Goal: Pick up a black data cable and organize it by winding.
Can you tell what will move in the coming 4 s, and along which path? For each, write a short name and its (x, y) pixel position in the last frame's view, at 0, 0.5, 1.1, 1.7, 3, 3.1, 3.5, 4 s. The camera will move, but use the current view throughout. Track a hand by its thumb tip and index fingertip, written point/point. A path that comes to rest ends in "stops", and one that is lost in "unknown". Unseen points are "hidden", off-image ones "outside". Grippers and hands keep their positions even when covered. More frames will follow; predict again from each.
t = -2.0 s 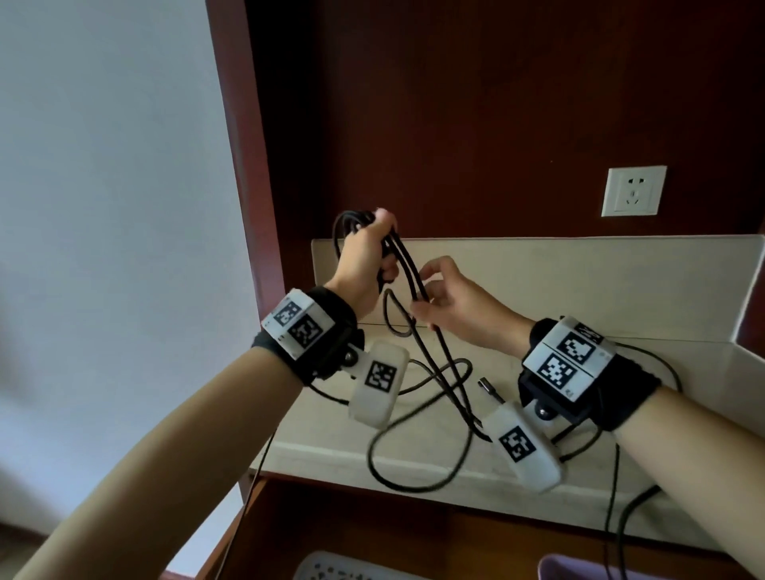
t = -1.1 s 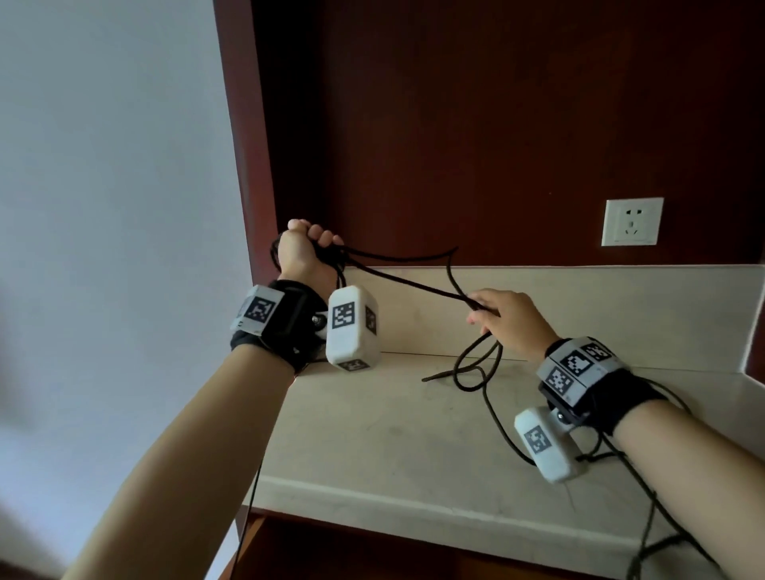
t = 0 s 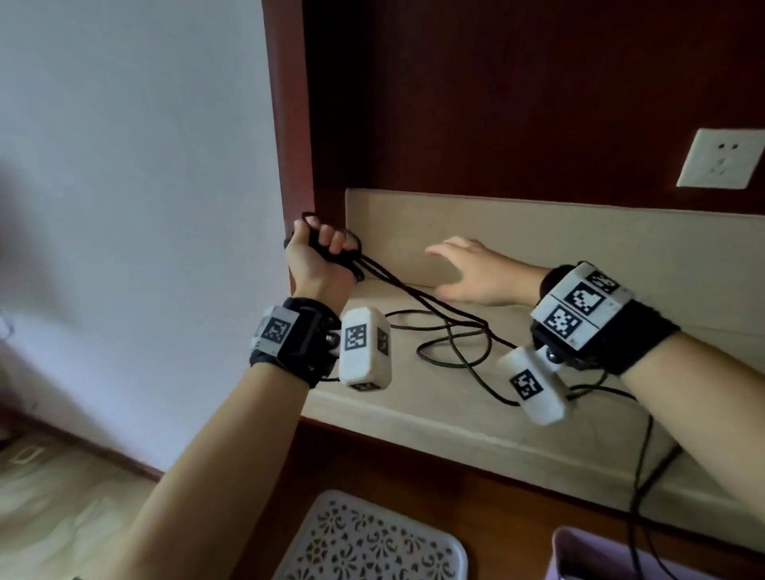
long black data cable: (365, 265) (351, 284) (381, 308) (389, 314) (361, 282) (363, 289) (428, 304) (389, 291)
left hand: (308, 220)/(316, 228) (307, 234)/(299, 272) (373, 272)/(362, 291) (358, 255)/(354, 303) (313, 242)/(304, 275) (313, 245)/(312, 282) (425, 314)/(412, 342) (395, 291)/(387, 301)
right hand: (429, 290)/(423, 246) (379, 323)/(371, 303) (401, 306)/(390, 293) (409, 287)/(400, 289) (454, 330)/(482, 337) (469, 321)/(485, 320) (456, 268)/(463, 273) (406, 274)/(407, 275)

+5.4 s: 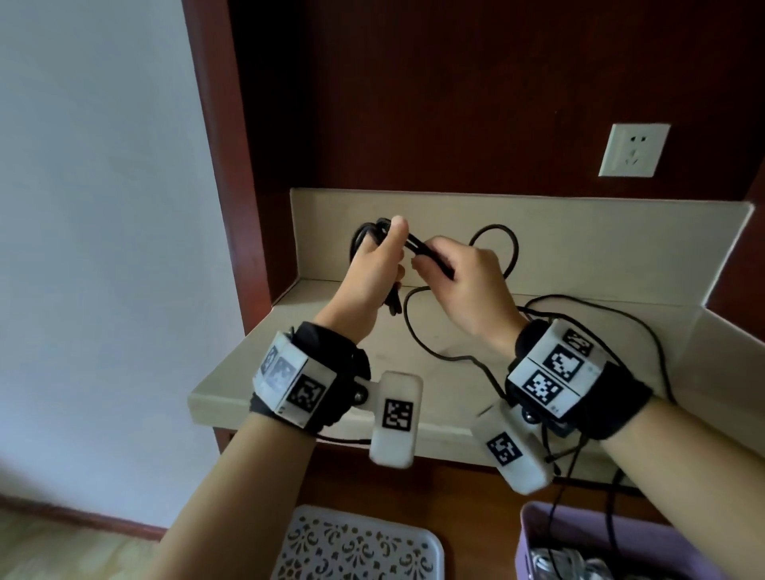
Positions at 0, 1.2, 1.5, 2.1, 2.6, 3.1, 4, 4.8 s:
long black data cable: (394, 245) (408, 201) (417, 257) (389, 220) (417, 192) (451, 235) (417, 215) (373, 182)
left hand: (399, 212)/(402, 247) (388, 123)/(387, 150) (431, 284)/(397, 281) (415, 245)/(397, 239) (422, 176)/(406, 211) (458, 180)/(464, 194) (342, 167)/(344, 180) (398, 129)/(387, 149)
right hand: (415, 254)/(419, 269) (507, 256)/(536, 263) (495, 243)/(529, 251) (477, 194)/(474, 203) (454, 224)/(445, 212) (460, 232)/(449, 234) (472, 226)/(478, 246) (539, 153)/(536, 137)

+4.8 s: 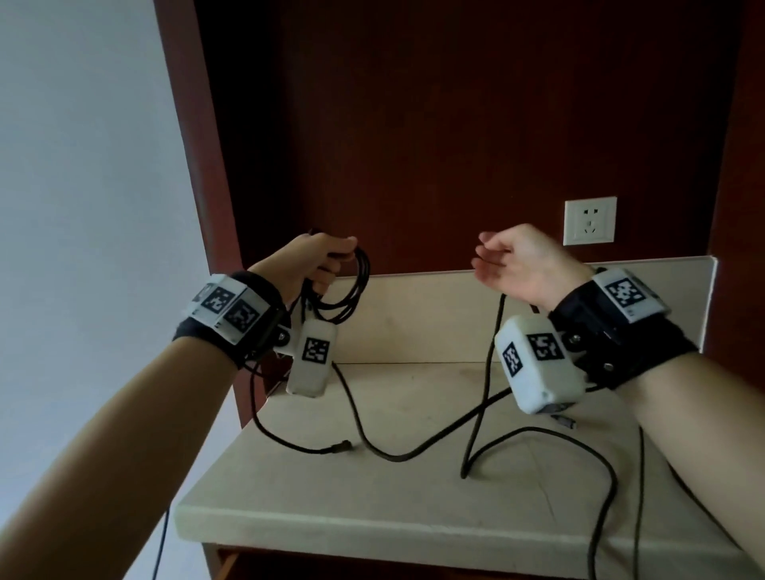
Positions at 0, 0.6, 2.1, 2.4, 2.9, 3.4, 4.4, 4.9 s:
long black data cable: (341, 287) (301, 280) (295, 263) (297, 269) (312, 273) (325, 260) (380, 280) (386, 305)
left hand: (359, 240)/(349, 259) (319, 231)/(308, 244) (262, 219)/(268, 236) (271, 220)/(274, 238) (304, 228)/(297, 246) (323, 226)/(317, 249) (333, 246)/(336, 289) (372, 279)/(376, 301)
right hand: (485, 247)/(478, 237) (463, 360)/(452, 379) (405, 392)/(409, 391) (336, 441)/(351, 438) (488, 497)/(476, 491) (597, 284)/(598, 283) (388, 269)/(384, 283) (402, 301)/(402, 303)

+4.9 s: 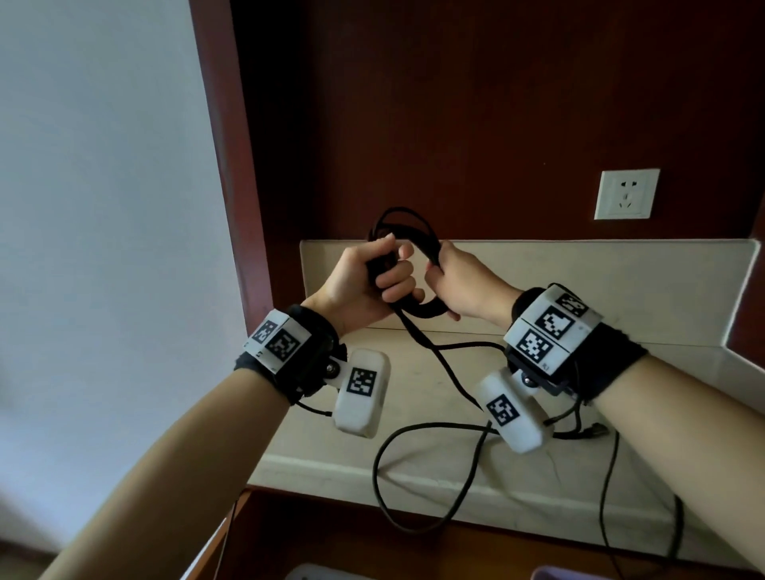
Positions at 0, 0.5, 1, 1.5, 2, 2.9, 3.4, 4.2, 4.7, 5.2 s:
long black data cable: (409, 263) (372, 227) (408, 316) (387, 288) (365, 320) (359, 308) (313, 269) (293, 261) (311, 272) (376, 238)
left hand: (397, 234)/(401, 257) (323, 178)/(330, 225) (410, 333)/(385, 341) (401, 313)/(394, 300) (372, 278)/(382, 311) (326, 261)/(328, 274) (266, 221)/(267, 242) (248, 223)/(254, 241) (261, 219)/(277, 238) (327, 179)/(348, 204)
right hand: (425, 261)/(424, 263) (413, 342)/(412, 356) (458, 282)/(466, 303) (431, 279)/(417, 280) (374, 295)/(374, 290) (377, 363)/(390, 382) (438, 334)/(447, 350) (482, 292)/(505, 315) (475, 350)/(469, 344) (399, 382)/(396, 390)

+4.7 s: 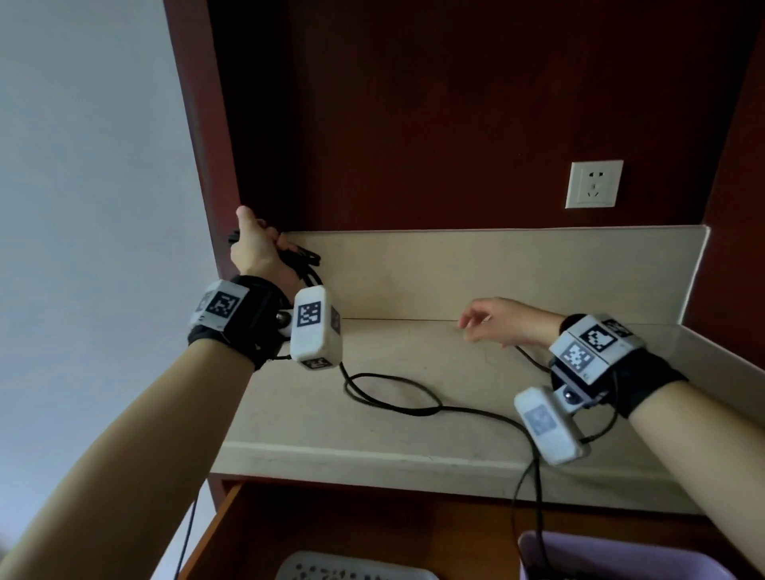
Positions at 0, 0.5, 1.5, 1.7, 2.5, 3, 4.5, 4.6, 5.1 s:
long black data cable: (299, 261) (367, 224) (310, 255) (290, 264) (363, 277) (366, 249) (431, 287) (429, 296) (381, 275)
left hand: (247, 207)/(265, 226) (317, 165)/(339, 189) (276, 205)/(278, 221) (252, 218)/(251, 236) (373, 245)/(352, 272) (401, 272)/(393, 271) (443, 233)/(411, 269) (448, 267)/(415, 287) (416, 296)/(399, 295)
right hand: (462, 332)/(455, 327) (391, 365)/(389, 372) (451, 367)/(477, 369) (428, 343)/(454, 354) (484, 220)/(487, 230) (424, 222)/(401, 236) (474, 274)/(509, 283) (480, 269)/(517, 283) (438, 271)/(419, 273)

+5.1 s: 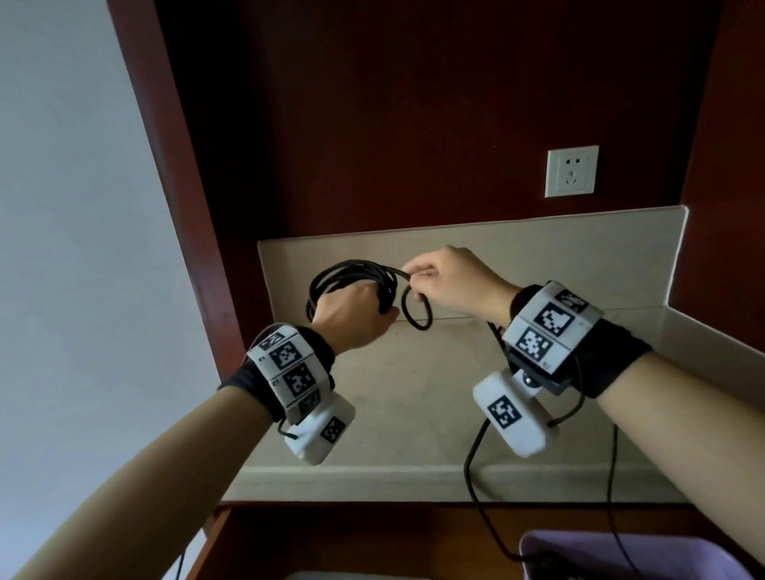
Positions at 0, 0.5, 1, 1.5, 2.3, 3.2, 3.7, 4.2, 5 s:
long black data cable: (359, 281) (333, 277) (346, 307) (350, 285) (344, 293) (344, 320) (351, 325) (316, 285) (354, 273)
left hand: (397, 299)/(380, 299) (345, 267)/(348, 274) (350, 259)/(359, 280) (371, 275)/(369, 293) (357, 268)/(355, 291) (353, 282)/(349, 291) (342, 277)/(348, 294) (277, 247)/(282, 260) (320, 214)/(320, 246)
right hand: (416, 273)/(398, 276) (380, 273)/(380, 292) (387, 305)/(395, 318) (370, 310)/(367, 308) (373, 294)/(372, 296) (397, 295)/(398, 305) (372, 311)/(393, 342) (401, 334)/(410, 358) (442, 326)/(426, 317)

